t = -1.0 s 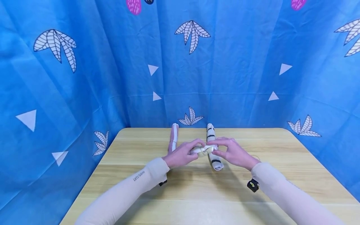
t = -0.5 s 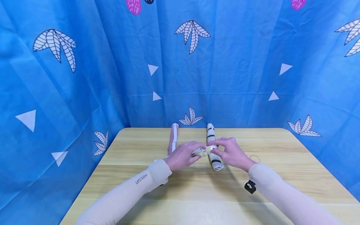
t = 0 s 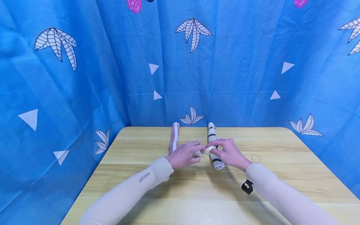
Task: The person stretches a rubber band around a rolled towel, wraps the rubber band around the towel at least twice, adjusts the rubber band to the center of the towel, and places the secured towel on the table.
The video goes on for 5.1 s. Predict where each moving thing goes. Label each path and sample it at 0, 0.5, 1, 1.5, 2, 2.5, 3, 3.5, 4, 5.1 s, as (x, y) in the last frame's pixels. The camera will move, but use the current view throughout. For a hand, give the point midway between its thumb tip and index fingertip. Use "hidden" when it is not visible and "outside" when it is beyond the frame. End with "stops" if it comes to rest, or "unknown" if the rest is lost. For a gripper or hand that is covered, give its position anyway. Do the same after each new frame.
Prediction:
left hand: (201, 157) (204, 152) (200, 155) (205, 153) (202, 158) (199, 159) (203, 158) (199, 151) (201, 152) (197, 150)

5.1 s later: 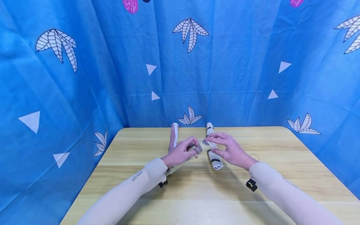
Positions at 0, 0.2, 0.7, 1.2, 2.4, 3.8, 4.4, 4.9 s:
left hand: (196, 150) (196, 149) (200, 151) (198, 157) (196, 150) (196, 158) (196, 152) (199, 153)

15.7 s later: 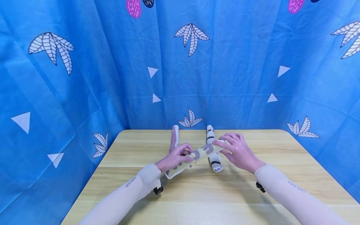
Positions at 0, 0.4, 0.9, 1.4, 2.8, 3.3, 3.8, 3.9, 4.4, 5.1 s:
left hand: (191, 156) (195, 159) (192, 163) (191, 161) (191, 166) (191, 161) (192, 157) (192, 157) (195, 161) (191, 163)

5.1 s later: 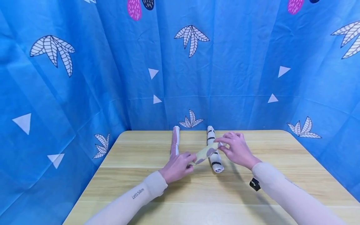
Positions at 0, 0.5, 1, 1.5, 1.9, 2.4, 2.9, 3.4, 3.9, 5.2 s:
rolled yellow patterned towel with rubber band: (198, 157) (198, 155) (199, 156) (201, 155) (201, 159) (201, 158) (192, 150) (190, 148) (187, 147) (188, 139)
left hand: (191, 164) (194, 160) (191, 164) (194, 159) (195, 167) (194, 165) (190, 152) (188, 147) (185, 146) (209, 142)
right hand: (215, 145) (217, 141) (218, 144) (219, 141) (217, 141) (215, 139) (219, 142) (223, 148) (225, 151) (234, 158)

